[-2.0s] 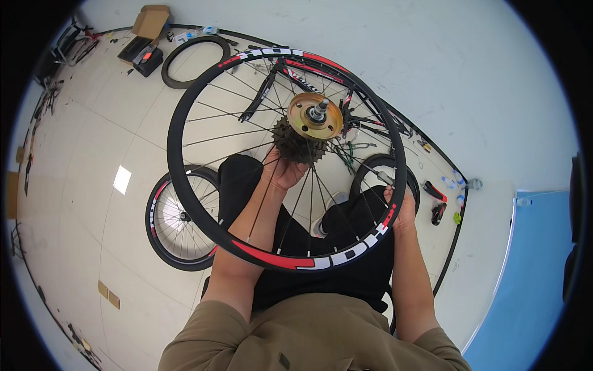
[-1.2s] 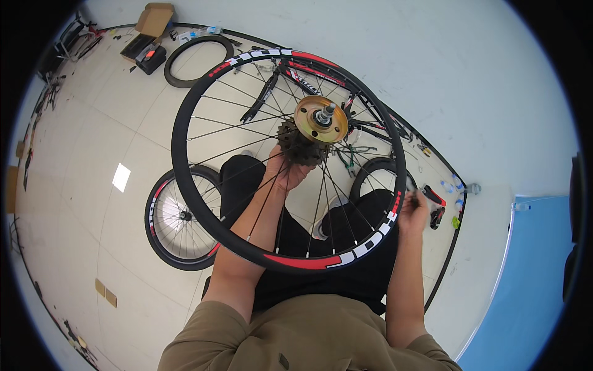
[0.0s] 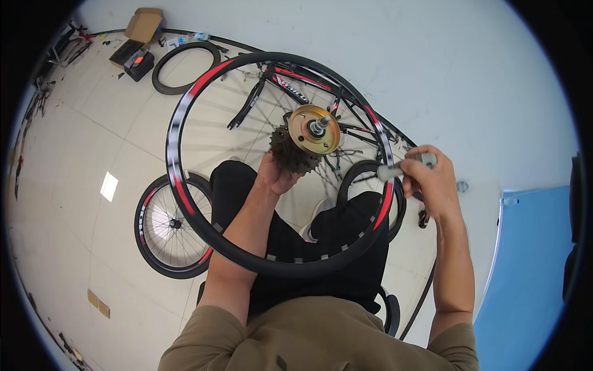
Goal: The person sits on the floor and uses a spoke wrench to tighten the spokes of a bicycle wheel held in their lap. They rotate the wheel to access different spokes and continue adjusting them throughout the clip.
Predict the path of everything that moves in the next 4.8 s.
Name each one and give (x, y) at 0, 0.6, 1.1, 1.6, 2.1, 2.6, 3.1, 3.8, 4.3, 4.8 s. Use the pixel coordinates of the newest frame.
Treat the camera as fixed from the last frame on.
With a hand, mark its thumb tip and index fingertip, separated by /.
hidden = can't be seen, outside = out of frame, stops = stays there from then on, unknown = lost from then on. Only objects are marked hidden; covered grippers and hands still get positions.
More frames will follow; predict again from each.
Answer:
black bicycle wheel with red-white decals, sprockets and gold hub: (288, 154) (290, 158) (302, 161) (305, 161) (299, 157) (291, 156) (255, 152) (226, 158) (227, 161) (229, 163)
gray-handled screwdriver: (397, 170) (284, 113) (362, 66) (379, 109) (436, 137) (403, 197) (367, 184) (361, 183) (354, 179) (330, 188)
left hand: (279, 140)/(299, 138) (283, 142)/(305, 139) (300, 150)/(317, 140) (300, 144)/(319, 139) (293, 142)/(313, 136) (279, 143)/(298, 137) (238, 137)/(262, 131) (214, 146)/(234, 139) (215, 146)/(237, 140) (216, 146)/(240, 141)
right hand: (406, 162)/(408, 159) (294, 124)/(293, 106) (377, 77)/(375, 69) (378, 115)/(377, 108) (453, 137)/(445, 129) (405, 185)/(399, 184) (374, 188)/(372, 185) (368, 188)/(366, 185) (361, 182)/(358, 180) (337, 184)/(333, 184)

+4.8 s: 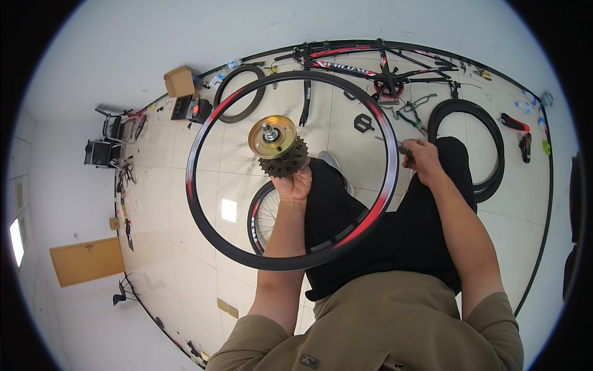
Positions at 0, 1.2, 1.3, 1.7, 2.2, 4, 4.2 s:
right hand: (406, 142)/(404, 143) (393, 157)/(394, 157) (393, 158)/(394, 158) stops

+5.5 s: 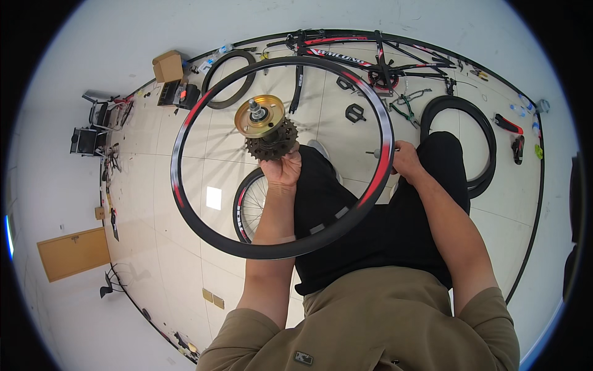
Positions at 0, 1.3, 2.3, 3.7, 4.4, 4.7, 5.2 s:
gray-handled screwdriver: (393, 151) (392, 152) (382, 155) (380, 156) (380, 156) (380, 156) (385, 157)

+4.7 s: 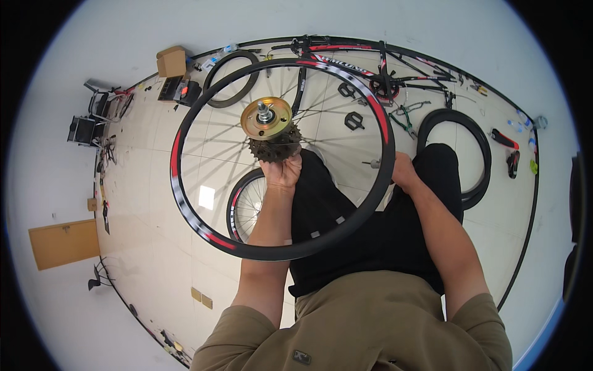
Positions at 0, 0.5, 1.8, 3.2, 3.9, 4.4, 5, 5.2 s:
black bicycle wheel with red-white decals, sprockets and gold hub: (279, 149) (285, 147) (288, 142) (289, 143) (290, 141) (295, 140) (299, 145) (299, 144)
gray-handled screwdriver: (377, 164) (382, 166) (384, 166) (388, 162) (393, 154) stops
left hand: (263, 138)/(281, 127) (270, 138)/(286, 126) (277, 134)/(290, 127) (275, 133)/(290, 123) (277, 133)/(291, 123) (278, 132)/(296, 121) (283, 134)/(297, 123) (282, 134)/(297, 121)
right hand: (380, 164)/(381, 163) (381, 168)/(381, 165) (382, 167)/(383, 163) (389, 157)/(389, 158) (397, 147)/(392, 149) (396, 150)/(393, 153) stops

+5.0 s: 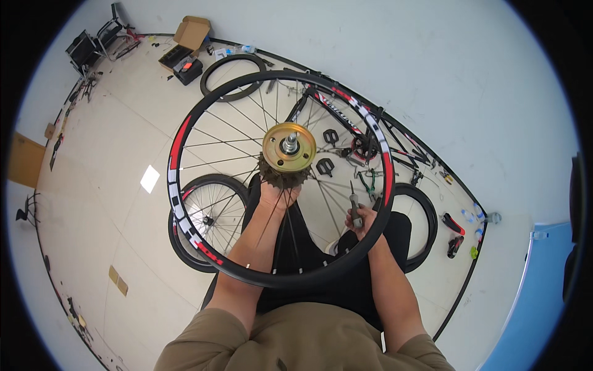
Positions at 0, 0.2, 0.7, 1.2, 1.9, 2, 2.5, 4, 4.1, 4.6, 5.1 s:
gray-handled screwdriver: (355, 204) (354, 207) (357, 206) (359, 206) (365, 213) (371, 220) (396, 203) (323, 181) (296, 174) (206, 174) (239, 163)
left hand: (274, 154)/(291, 151) (273, 154)/(292, 149) (273, 151)/(293, 148) (274, 151)/(294, 148) (273, 151)/(294, 149) (275, 150)/(295, 148) (276, 151)/(296, 147) (282, 151)/(298, 146) (283, 149)/(301, 144) (282, 148)/(302, 141) (283, 147)/(303, 138)
right hand: (359, 209)/(355, 204) (359, 209)/(356, 206) (362, 209)/(354, 205) (357, 205)/(356, 209) (369, 203)/(364, 206) (380, 201)/(373, 204) (398, 196)/(382, 196) (323, 194)/(324, 180) (296, 188)/(294, 170) (224, 184)/(221, 174) (258, 172)/(250, 153)

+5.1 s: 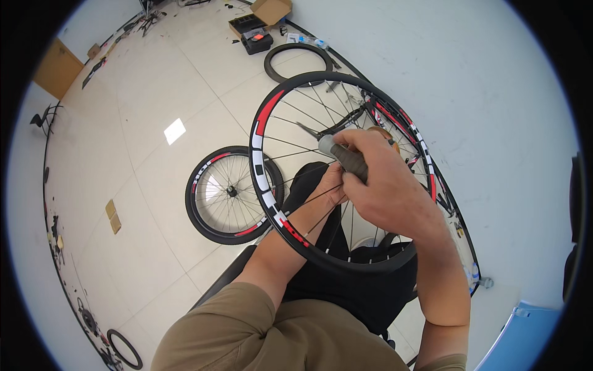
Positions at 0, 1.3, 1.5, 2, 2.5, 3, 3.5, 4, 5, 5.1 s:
black bicycle wheel with red-white decals, sprockets and gold hub: (345, 167) (349, 168) (354, 172) (357, 176) (354, 176) (351, 174) (340, 170) (333, 164) (335, 167) (335, 168)
gray-handled screwdriver: (334, 148) (439, 173) (428, 121) (444, 184) (469, 174) (473, 214) (414, 240) (405, 234) (424, 245) (424, 245)
left hand: (353, 150)/(371, 148) (346, 151)/(362, 153) (350, 155)/(366, 157) (355, 159)/(371, 163) (352, 158)/(368, 161) (350, 156)/(367, 160) (335, 153)/(354, 156) (329, 148)/(343, 150) (327, 146)/(350, 149) (328, 146)/(351, 150)
right hand: (351, 164)/(346, 144) (432, 170)/(435, 176) (424, 114)/(423, 116) (462, 155)/(453, 162) (491, 160)/(483, 161) (491, 217)/(486, 213) (427, 239)/(423, 238) (422, 237)/(416, 234) (440, 248)/(433, 244) (441, 249)/(433, 245)

